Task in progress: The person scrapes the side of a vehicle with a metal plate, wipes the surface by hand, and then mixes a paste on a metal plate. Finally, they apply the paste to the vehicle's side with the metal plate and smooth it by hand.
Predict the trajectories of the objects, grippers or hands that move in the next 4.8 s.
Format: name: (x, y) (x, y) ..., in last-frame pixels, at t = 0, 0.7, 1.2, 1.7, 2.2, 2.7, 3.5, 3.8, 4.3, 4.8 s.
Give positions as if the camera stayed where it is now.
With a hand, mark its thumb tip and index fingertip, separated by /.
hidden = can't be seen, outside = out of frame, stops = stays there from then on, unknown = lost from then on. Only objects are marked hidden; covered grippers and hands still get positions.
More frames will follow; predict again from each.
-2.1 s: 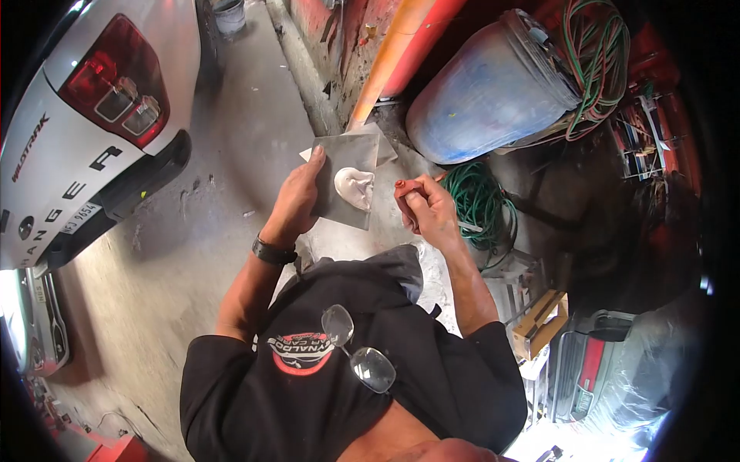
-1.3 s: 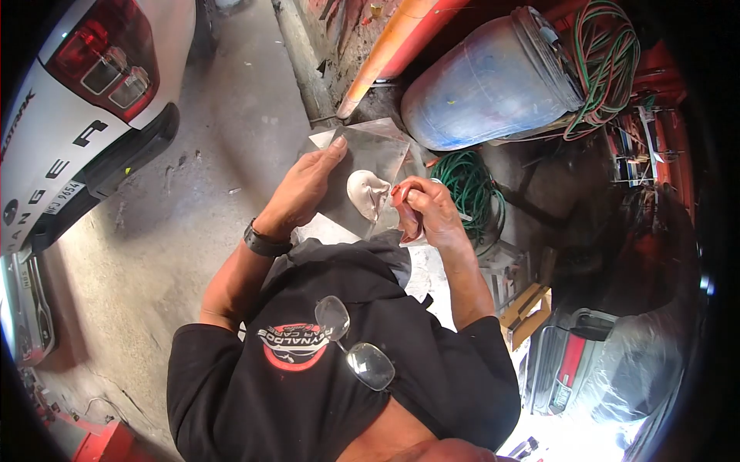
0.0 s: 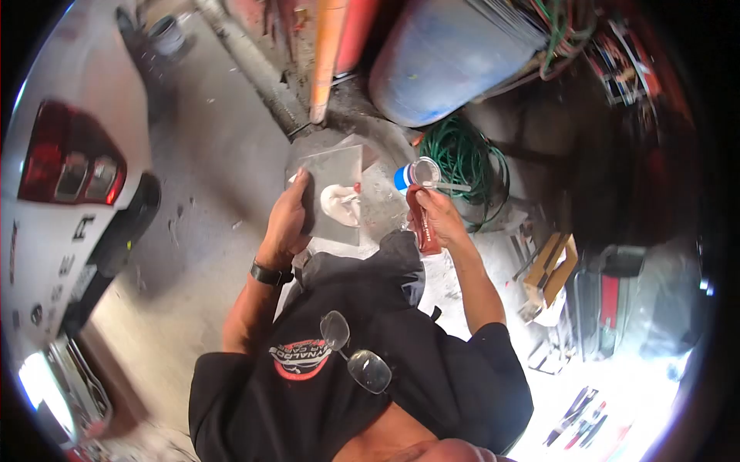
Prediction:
metal plate with white filler paste: (332, 194) (423, 168) (430, 161) (336, 157) (250, 105) (176, 67) (156, 15) (156, 0) outside outside
metal spreader plate: (363, 154) (433, 162) (440, 163) (347, 130) (262, 78) (187, 43) outside outside outside outside
red hardener tube: (422, 219) (501, 244) hidden hidden hidden hidden hidden hidden hidden hidden
left hand: (302, 172)/(326, 174) (421, 151)/(423, 161) (428, 147)/(427, 157) (317, 130)/(335, 135) (186, 121)/(211, 113) (160, 66)/(183, 56) (145, 16)/(158, 9) (147, 1)/outside outside outside
right hand: (419, 196)/(412, 202) (510, 241)/(507, 240) (524, 226)/(531, 225) (422, 250)/(412, 257) (114, 56)/(79, 50) unknown

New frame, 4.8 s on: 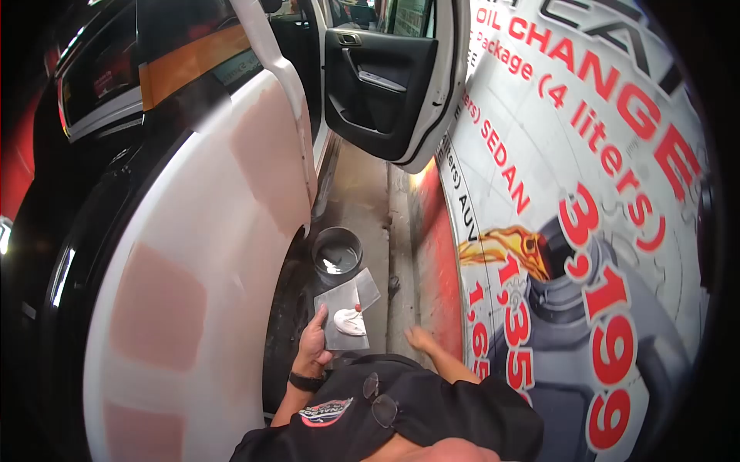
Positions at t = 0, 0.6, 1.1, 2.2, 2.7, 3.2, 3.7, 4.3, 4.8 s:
metal plate with white filler paste: (342, 318) (326, 275) (336, 266) (364, 215) (344, 219) (342, 224) (341, 237) (343, 232) (335, 234)
metal spreader plate: (365, 289) (337, 247) (320, 251) (384, 180) (376, 210) (379, 210) (370, 216) (369, 204) (373, 210)
left hand: (321, 307)/(341, 302) (306, 269)/(322, 263) (316, 269)/(323, 260) (347, 214)/(358, 208) (335, 222)/(352, 240) (328, 232)/(337, 213) (329, 242)/(338, 231) (333, 234)/(350, 230) (326, 240)/(339, 240)
right hand: (403, 330)/(408, 329) (329, 200)/(327, 176) (295, 187)/(275, 158) (395, 181)/(384, 174) (388, 222)/(372, 221) (392, 214)/(377, 206) (382, 211)/(364, 207) (386, 205)/(363, 206) (382, 213)/(361, 209)

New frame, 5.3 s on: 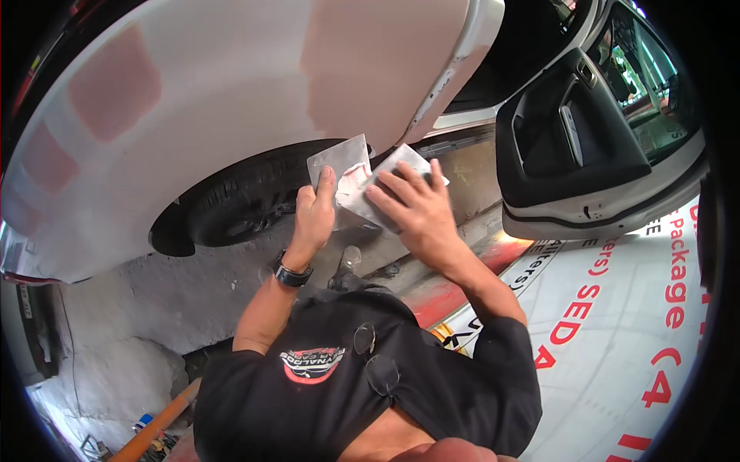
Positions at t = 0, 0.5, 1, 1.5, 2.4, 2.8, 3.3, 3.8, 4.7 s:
metal plate with white filler paste: (343, 179) (358, 190) (314, 171) (334, 201) (203, 257) (206, 242) (218, 233) (203, 239) (192, 246)
metal spreader plate: (399, 187) (409, 174) (404, 209) (404, 186) (224, 235) (230, 221) (243, 212) (223, 222) (217, 224)
left hand: (328, 170)/(338, 195) (341, 174)/(339, 200) (289, 157)/(316, 150) (317, 187)/(345, 187) (189, 244)/(205, 246) (195, 225)/(210, 236) (208, 217)/(222, 223) (194, 223)/(207, 228) (182, 233)/(197, 237)
right hand: (403, 208)/(375, 181) (417, 199)/(398, 172) (409, 235)/(396, 207) (407, 204)/(396, 184) (345, 82)/(381, 93) (384, 84)/(403, 99) (405, 106)/(410, 117) (286, 86)/(337, 85) (320, 70)/(362, 86)

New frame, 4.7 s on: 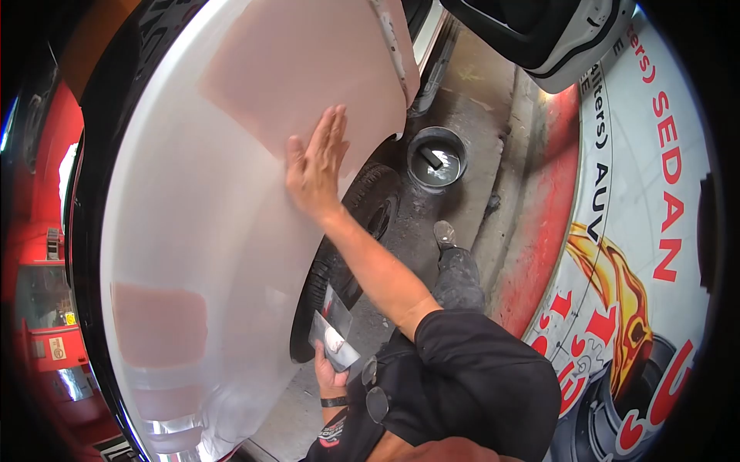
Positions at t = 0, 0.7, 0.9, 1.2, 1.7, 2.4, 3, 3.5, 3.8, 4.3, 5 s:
metal plate with white filler paste: (332, 343) (344, 320) (352, 302) (356, 286) (363, 279) (356, 303) (360, 289) (356, 291) (337, 329) (334, 339) (336, 326)
metal spreader plate: (336, 311) (349, 286) (357, 268) (361, 254) (368, 245) (358, 272) (365, 267) (363, 266) (344, 301) (341, 311) (341, 299)
left hand: (316, 342)/(329, 333) (327, 317)/(340, 309) (333, 297)/(347, 290) (338, 283)/(351, 276) (343, 273)/(358, 267) (338, 298)/(351, 293) (343, 282)/(356, 280) (339, 284)/(352, 282) (322, 325)/(335, 321) (317, 335)/(329, 329) (318, 321)/(332, 315)
right hand: (290, 139)/(337, 109) (378, 71)/(392, 76) (395, 74)/(398, 83) (400, 88)/(396, 98) (380, 70)/(393, 76) (359, 129)/(383, 111) (408, 108)/(399, 113) (402, 112)/(400, 116) (377, 128)/(389, 128) (343, 177)/(366, 156) (395, 110)/(395, 113)

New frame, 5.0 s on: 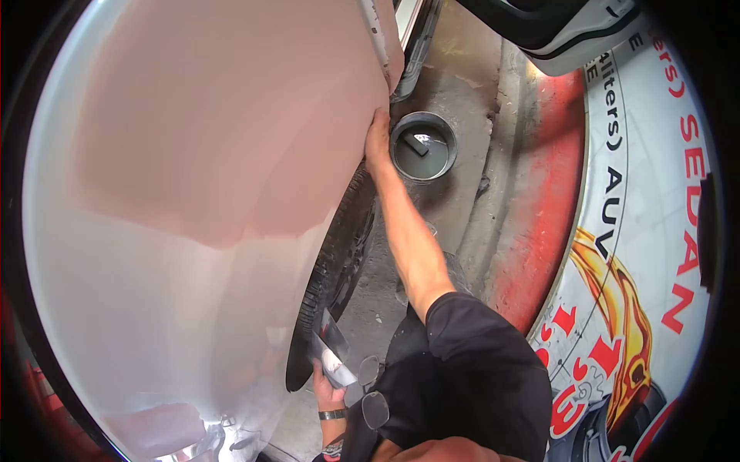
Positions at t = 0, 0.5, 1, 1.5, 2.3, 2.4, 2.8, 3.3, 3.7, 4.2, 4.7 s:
metal spreader plate: (333, 333) (332, 346) (338, 344) (337, 349) (338, 351) (339, 348) (342, 340) (345, 334) (347, 333) (348, 332) (341, 344)
left hand: (312, 360)/(326, 351) (312, 374)/(324, 364) (317, 372)/(328, 362) (315, 375)/(329, 365) (317, 377)/(328, 367) (317, 375)/(329, 365) (320, 366)/(332, 356) (323, 361)/(334, 348) (323, 360)/(335, 348) (323, 361)/(333, 348) (318, 373)/(332, 362)
right hand: (379, 108)/(377, 109) (317, 213)/(347, 179) (386, 97)/(374, 97) (365, 126)/(375, 118) (361, 154)/(368, 165) (353, 157)/(363, 168) (392, 123)/(392, 139) (394, 122)/(400, 131) (384, 133)/(390, 141) (367, 142)/(369, 159) (383, 100)/(371, 100)

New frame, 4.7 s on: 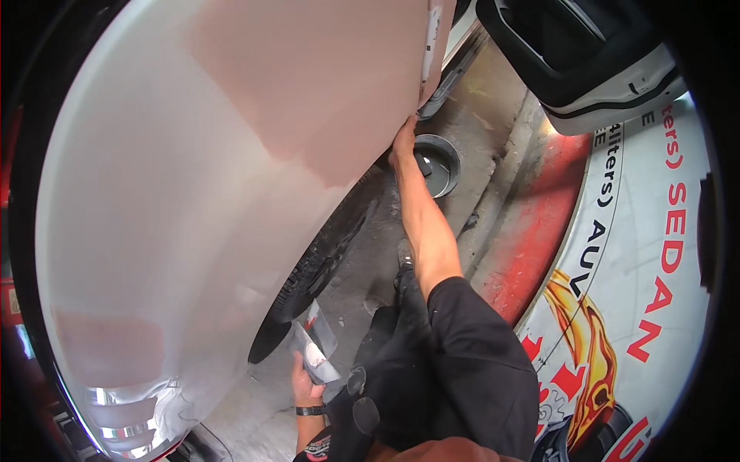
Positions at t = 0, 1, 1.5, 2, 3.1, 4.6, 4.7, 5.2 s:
metal plate with white filler paste: (313, 355) (358, 348) (344, 336) (325, 343) (347, 347) (339, 332) (341, 342) (337, 347)
metal spreader plate: (321, 327) (405, 339) (454, 331) (386, 387) (383, 434) (407, 353) (390, 365) (408, 431)
left hand: (293, 352)/(309, 343) (332, 340)/(356, 330) (307, 331)/(347, 318) (300, 343)/(332, 366) (296, 332)/(334, 317) (312, 333)/(334, 330) (322, 348)/(341, 350) (285, 334)/(324, 322)
right hand: (413, 115)/(400, 113) (435, 342)/(389, 321) (456, 342)/(453, 316) (405, 400)/(366, 391) (403, 427)/(369, 453) (424, 366)/(384, 358) (401, 378)/(363, 374) (407, 428)/(377, 450)

